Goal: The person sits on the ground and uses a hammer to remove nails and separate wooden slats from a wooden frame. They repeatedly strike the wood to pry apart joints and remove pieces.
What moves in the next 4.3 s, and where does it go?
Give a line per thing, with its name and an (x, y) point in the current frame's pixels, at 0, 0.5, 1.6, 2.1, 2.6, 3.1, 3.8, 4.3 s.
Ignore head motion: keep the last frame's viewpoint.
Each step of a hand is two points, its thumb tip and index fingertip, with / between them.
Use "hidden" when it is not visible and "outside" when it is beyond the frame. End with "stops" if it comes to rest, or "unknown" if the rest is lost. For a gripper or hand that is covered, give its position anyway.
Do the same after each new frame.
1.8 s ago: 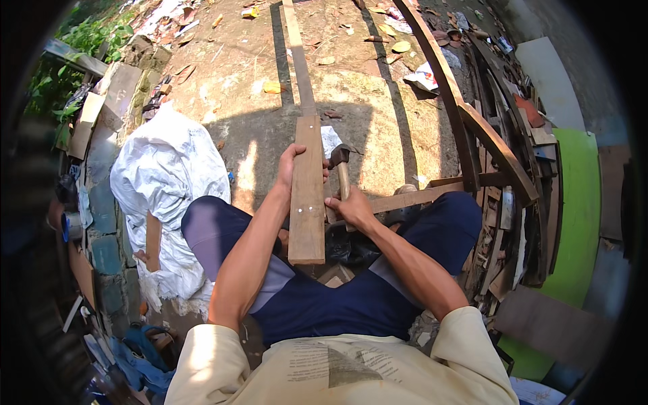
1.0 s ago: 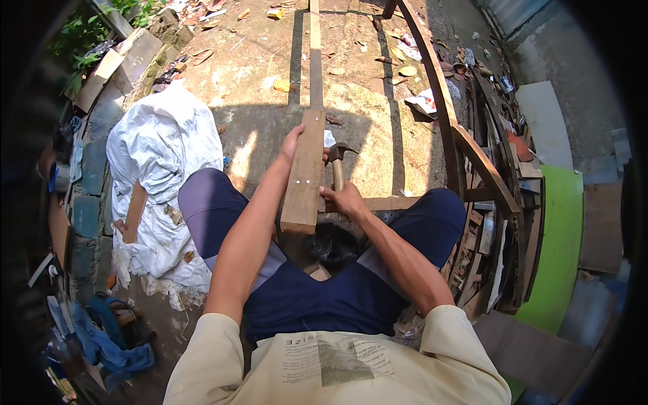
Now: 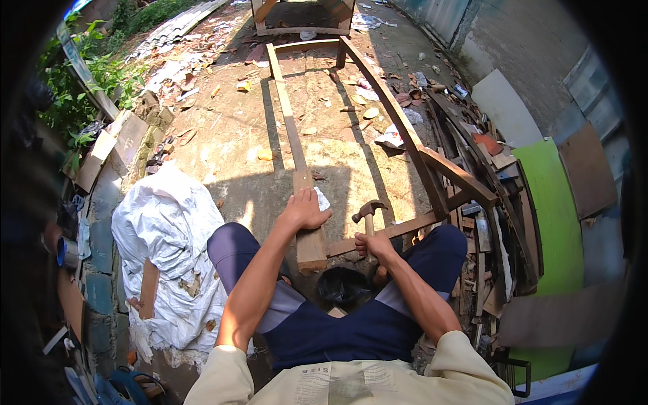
wooden frame with legs: (354, 137) (353, 144) (355, 156) (362, 154) (361, 162) (359, 155) (301, 144) (291, 152)
claw hammer: (370, 221) (355, 218) (437, 198) (412, 231) (430, 219) (426, 227) (398, 264) (393, 250)
left hand: (330, 211)/(311, 192) (321, 197)/(304, 179) (311, 192)/(305, 173) (380, 244)/(363, 228) (390, 247)/(369, 251) (378, 249)/(360, 247) (282, 242)/(275, 234) (304, 243)/(293, 225)
right hand: (354, 234)/(359, 240) (342, 235)/(349, 244) (443, 221)/(447, 219) (424, 248)/(429, 245) (436, 235)/(443, 231) (435, 244)/(440, 237) (413, 276)/(417, 267) (412, 257)/(413, 253)

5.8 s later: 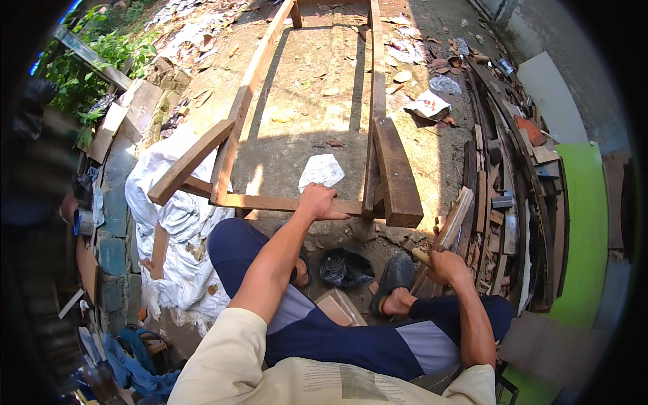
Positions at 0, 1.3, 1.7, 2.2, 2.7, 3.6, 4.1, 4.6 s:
wooden frame with legs: (314, 106) (312, 117) (312, 117) (312, 117) (312, 117) (311, 103) (312, 92) (310, 98)
claw hammer: (421, 256) (443, 291) (410, 290) (392, 276) (394, 265) (396, 273) stops
left hand: (346, 220)/(332, 198) (377, 255)/(366, 248) (385, 267)/(376, 261) (358, 262)/(348, 254) (350, 260)/(341, 253) (228, 139)/(203, 140) (231, 135)/(207, 138) (228, 140)/(206, 146)
right hand: (429, 273)/(437, 263) (445, 306)/(452, 302) (419, 306)/(423, 302) (396, 290)/(398, 288) (399, 271)/(403, 266) (368, 144)/(395, 127) (388, 140)/(395, 125) (383, 139)/(390, 133)

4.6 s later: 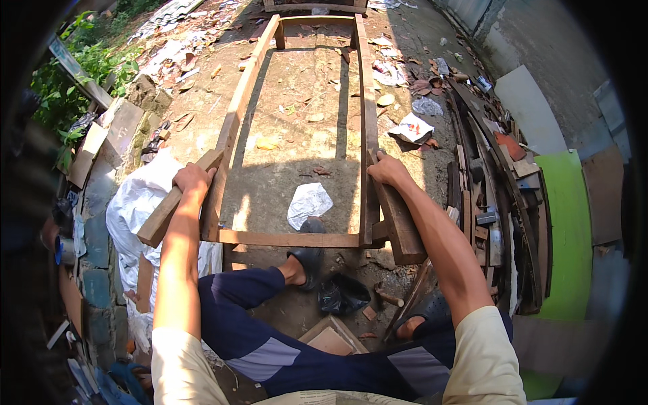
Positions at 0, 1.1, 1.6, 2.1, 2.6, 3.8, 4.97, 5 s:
pale wooden slats: (413, 294) (413, 294) (413, 294) (424, 275) (427, 271) (426, 267) (413, 237) (412, 228)
short dark wood piece: hidden hidden (427, 297) (427, 297) (427, 293) (414, 280) stops
left hand: (215, 171)/(191, 176) (272, 187)/(252, 174) (397, 310)/(393, 283) (403, 287)/(405, 264) (404, 283)/(409, 262) (407, 279)/(411, 257) (396, 279)/(400, 259) (395, 279)/(400, 259)
right hand: (375, 168)/(380, 161) (409, 171)/(404, 172) (450, 280)/(455, 278) (409, 313)/(422, 311) (399, 311)/(415, 309) (387, 314)/(403, 315) (399, 278)/(408, 277) (399, 278)/(406, 278)

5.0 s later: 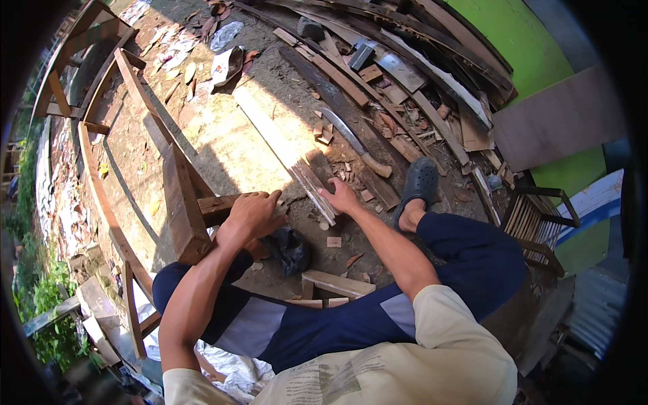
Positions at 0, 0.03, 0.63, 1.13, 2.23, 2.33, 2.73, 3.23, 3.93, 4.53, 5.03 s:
pale wooden slats: (286, 154) (271, 151) stops
long dark wooden plank: (342, 109) (342, 109) (342, 109) (342, 109) (354, 124) (357, 125) (369, 126) (330, 150) (305, 163) (300, 150) (299, 152)
left hand: (283, 218)/(275, 196) (283, 219)/(275, 195) (292, 208)/(286, 180) (306, 199)/(296, 172) (303, 193)/(295, 169) (307, 191)/(299, 166) (322, 179)/(314, 150) (311, 187)/(299, 176) (328, 171)/(331, 183) (330, 187)/(325, 194) (330, 183)/(318, 192)
right hand: (321, 192)/(334, 179) (323, 191)/(335, 181) (351, 206)/(362, 198) (370, 225)/(380, 217) (413, 221)/(428, 209) (417, 220)/(433, 208) (443, 201)/(439, 205) (431, 194)/(389, 225) (332, 268)/(367, 228) (332, 259)/(354, 230) (327, 254)/(343, 232)

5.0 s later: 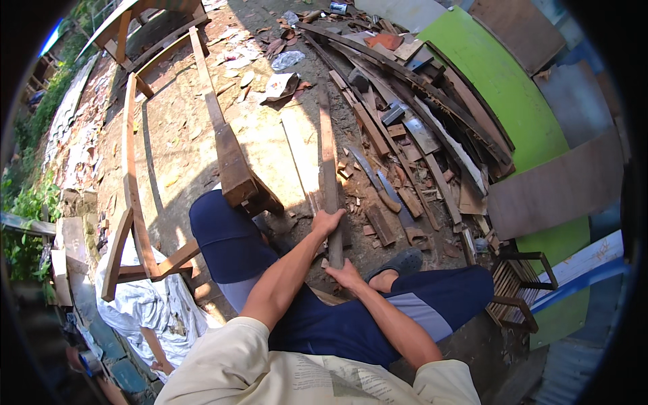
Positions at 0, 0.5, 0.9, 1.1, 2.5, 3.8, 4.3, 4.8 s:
long dark wooden plank: (329, 174) (329, 183) (330, 184) (330, 183) (339, 189) stops
left hand: (344, 210)/(329, 217) (330, 208)/(339, 220) (331, 201)/(344, 218) (329, 200)/(344, 216) (334, 187)/(350, 201) (336, 204)/(328, 220) stops
right hand: (325, 270)/(341, 257) (332, 258)/(348, 256) (330, 260)/(333, 258) (329, 262)/(338, 256) (355, 242)/(355, 236) (341, 246)/(346, 254) (367, 234)/(377, 230) (337, 255)/(346, 244)

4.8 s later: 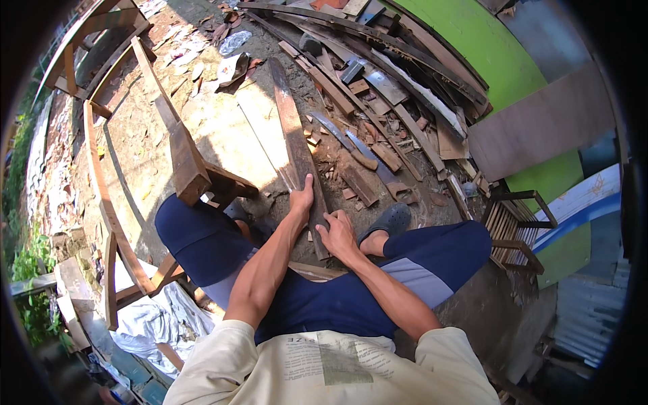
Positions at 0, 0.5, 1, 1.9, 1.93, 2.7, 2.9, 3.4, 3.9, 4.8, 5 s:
long dark wooden plank: (300, 157) (302, 154) (295, 155) (297, 158) (297, 159) (299, 159) (299, 158) (300, 159) (299, 158) (274, 183) (265, 205)
left hand: (310, 175)/(306, 194) (326, 182)/(310, 193) (322, 188)/(295, 192) (320, 187)/(307, 194) (320, 186)/(306, 193) (321, 184)/(308, 191) (323, 182)/(310, 190) (322, 183)/(308, 191) (321, 185)/(310, 191) (289, 211)/(274, 211) (278, 238)/(254, 228)
right hand: (319, 227)/(326, 214) (321, 214)/(324, 217) (314, 216)/(319, 222) (328, 207)/(331, 203) (325, 209)/(328, 204) (328, 214)/(328, 210) (323, 221)/(327, 217) (320, 221)/(323, 223) (324, 216)/(323, 222) (320, 170)/(309, 148) (309, 180)/(272, 147)

